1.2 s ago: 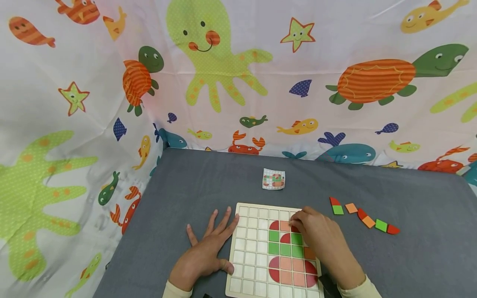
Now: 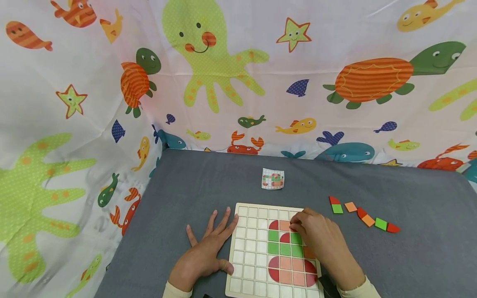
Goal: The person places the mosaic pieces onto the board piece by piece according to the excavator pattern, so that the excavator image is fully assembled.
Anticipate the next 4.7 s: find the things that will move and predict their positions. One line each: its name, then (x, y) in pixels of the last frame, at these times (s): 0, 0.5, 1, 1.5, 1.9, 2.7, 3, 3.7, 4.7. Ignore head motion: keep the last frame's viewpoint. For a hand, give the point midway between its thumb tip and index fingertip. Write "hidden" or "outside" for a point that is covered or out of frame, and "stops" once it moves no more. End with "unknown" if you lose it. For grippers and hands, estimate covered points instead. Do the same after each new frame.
orange square tile: (368, 220) (368, 220) (368, 220) (368, 220) (368, 220) (346, 217) (313, 213) (267, 229) (265, 234)
right hand: (293, 227) (304, 219) (336, 214) (364, 217) (365, 220) (344, 216) (313, 214) (267, 230) (266, 235)

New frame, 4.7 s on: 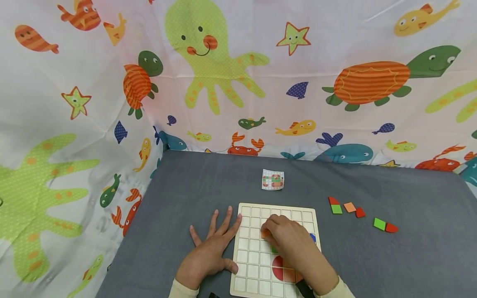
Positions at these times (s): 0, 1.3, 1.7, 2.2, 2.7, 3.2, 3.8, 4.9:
green square tile: (379, 224) (379, 224) (379, 224) (379, 224) (381, 222) (375, 222) (344, 218) (260, 228)
right hand: (266, 235) (283, 225) (332, 215) (378, 222) (382, 226) (372, 224) (341, 217) (262, 228)

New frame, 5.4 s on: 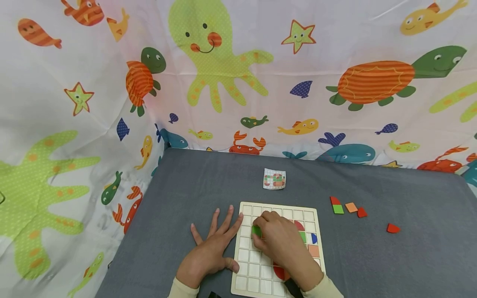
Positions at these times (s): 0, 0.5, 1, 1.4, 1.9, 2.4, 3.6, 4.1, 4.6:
red quarter-circle tile: (362, 213) (362, 213) (362, 213) (362, 213) (362, 213) (362, 213) (362, 211) (360, 207) (310, 207)
right hand: (257, 230) (258, 231) (257, 231) (269, 222) (324, 204) (358, 211) (361, 212) (359, 210) (312, 206)

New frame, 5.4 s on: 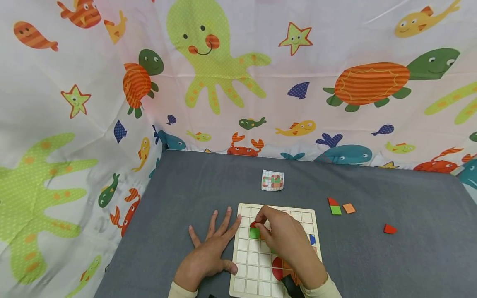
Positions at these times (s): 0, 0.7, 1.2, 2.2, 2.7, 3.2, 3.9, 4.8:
red quarter-circle tile: (254, 224) (243, 233) stops
green square tile: (335, 210) (335, 210) (335, 210) (335, 210) (335, 210) (335, 210) (336, 210) (273, 220)
right hand: (257, 225) (245, 231) (246, 232) (248, 229) (279, 210) (340, 206) (336, 210) (274, 222)

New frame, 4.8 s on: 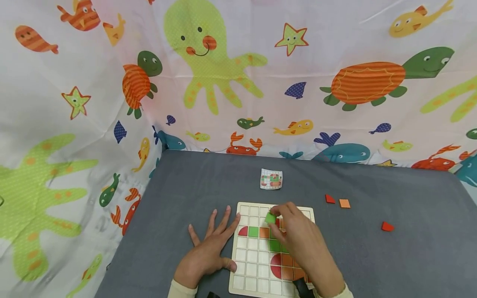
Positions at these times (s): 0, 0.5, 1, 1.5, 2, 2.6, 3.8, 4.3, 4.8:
green square tile: (271, 219) (246, 238) (242, 242) stops
right hand: (272, 220) (247, 239) (245, 244) (244, 244) (243, 243) (259, 227) (344, 199) stops

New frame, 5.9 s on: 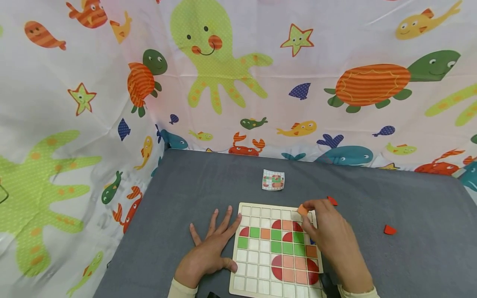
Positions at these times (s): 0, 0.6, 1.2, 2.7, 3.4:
orange square tile: (303, 210) (247, 249) (242, 255) stops
right hand: (305, 212) (251, 249) (247, 255) (317, 209) (337, 200)

